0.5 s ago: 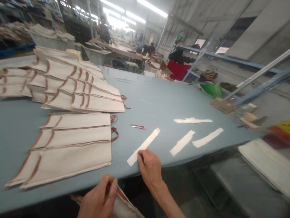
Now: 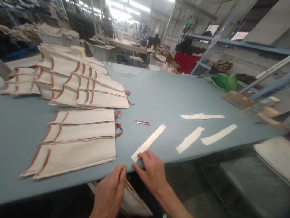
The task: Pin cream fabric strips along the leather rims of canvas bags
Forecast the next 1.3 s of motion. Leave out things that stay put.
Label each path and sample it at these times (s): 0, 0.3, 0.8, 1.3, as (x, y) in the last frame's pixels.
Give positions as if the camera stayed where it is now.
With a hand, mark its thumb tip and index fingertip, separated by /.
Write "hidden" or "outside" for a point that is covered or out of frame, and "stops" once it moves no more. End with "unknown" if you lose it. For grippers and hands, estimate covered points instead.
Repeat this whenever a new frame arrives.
canvas bag with brown leather rim: (131, 201) (134, 203) (139, 199) (137, 195)
left hand: (123, 170)/(127, 172) (127, 170)/(130, 171) (134, 158)/(133, 153) (138, 155)/(138, 160)
right hand: (137, 159)/(138, 158) (139, 156)/(139, 161) (144, 152)/(142, 159) (141, 155)/(141, 158)

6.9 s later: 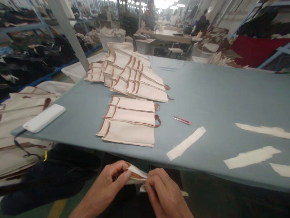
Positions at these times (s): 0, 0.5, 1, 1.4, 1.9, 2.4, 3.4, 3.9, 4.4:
canvas bag with brown leather rim: (135, 177) (132, 171) (136, 181) (135, 175) (131, 172) (133, 177) (134, 180) (131, 183) (138, 208)
thin white strip: (144, 188) (151, 177) (150, 173) (149, 171) (147, 170) (146, 182) (142, 183) (144, 188) (149, 195)
left hand: (132, 170)/(127, 183) (138, 161)/(135, 177) (138, 161)/(129, 179) (139, 161)/(135, 178) (140, 167)/(140, 177) (136, 174)/(138, 179) (139, 169)/(134, 179) (135, 165)/(134, 173) (140, 177)/(142, 183)
right hand: (150, 182)/(148, 192) (148, 172)/(152, 184) (145, 169)/(149, 176) (145, 167)/(149, 174) (141, 167)/(146, 174) (134, 175)/(144, 174) (137, 178)/(144, 179) (145, 205)/(150, 194) (151, 191)/(148, 159)

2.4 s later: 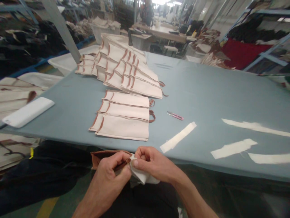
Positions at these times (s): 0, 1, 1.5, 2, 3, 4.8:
canvas bag with brown leather rim: (127, 168) (128, 171) (125, 174) (132, 195) (133, 188) (125, 185)
thin white strip: (140, 173) (136, 174) (137, 178) (142, 184) (141, 198) hidden
left hand: (130, 165)/(132, 170) (133, 160)/(128, 170) (129, 157)/(128, 165) (133, 167)/(136, 174) (123, 182)/(136, 181) (131, 202)/(132, 211)
right hand: (128, 166)/(138, 165) (130, 168)/(138, 170) (138, 193)/(144, 184) (144, 178)/(142, 149) (141, 181)/(140, 183) (149, 199)/(158, 214)

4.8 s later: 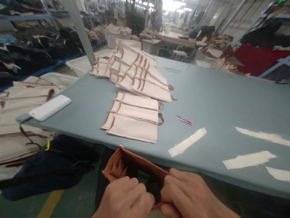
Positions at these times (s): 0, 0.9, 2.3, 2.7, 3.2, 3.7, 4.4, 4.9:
canvas bag with brown leather rim: (138, 182) (151, 189) (148, 197) (145, 201) (147, 203) (142, 200) (140, 165) (137, 184)
left hand: (146, 198)/(144, 208) (144, 171)/(146, 183) (134, 167)/(132, 179) (132, 166)/(131, 182) (128, 181)/(138, 178) (130, 177)/(128, 189) (136, 187)/(120, 187) (117, 146)/(119, 170)
right hand: (164, 198)/(171, 215) (154, 182)/(162, 172) (150, 168)/(149, 171) (146, 173)/(144, 175) (140, 179)/(140, 180) (145, 181)/(142, 186) (135, 195)/(149, 186) (160, 169)/(167, 179)

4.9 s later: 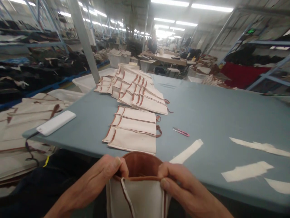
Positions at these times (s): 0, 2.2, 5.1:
canvas bag with brown leather rim: (138, 194) (141, 207) (141, 202)
left hand: (120, 157)/(121, 182) (131, 175)/(135, 184) (125, 194)/(127, 198)
right hand: (158, 178)/(165, 188) (143, 179)/(148, 182) (150, 193)/(142, 195)

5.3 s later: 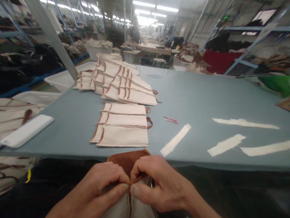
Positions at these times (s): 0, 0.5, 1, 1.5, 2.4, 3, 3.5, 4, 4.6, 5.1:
canvas bag with brown leather rim: (130, 197) (123, 188) (118, 197) (98, 216) outside (124, 209) (124, 189) (145, 176) (157, 177) (169, 173)
cream fabric strip: (176, 140) (176, 140) (176, 140) (176, 140) (176, 140) (176, 140) (176, 140) (176, 140) (179, 137) (182, 135)
left hand: (124, 184)/(119, 196) (106, 174)/(106, 186) (106, 190)/(99, 194) (104, 181)/(105, 192) (129, 204)/(131, 215) (121, 186)/(123, 203) unknown
right hand: (133, 189)/(136, 190) (138, 161)/(147, 169) (131, 161)/(136, 170) (122, 159)/(120, 158) (126, 195)/(136, 200) (135, 197)/(138, 207) (138, 200)/(139, 202) (166, 156)/(168, 154) (171, 149)/(170, 155) (174, 148)/(172, 155)

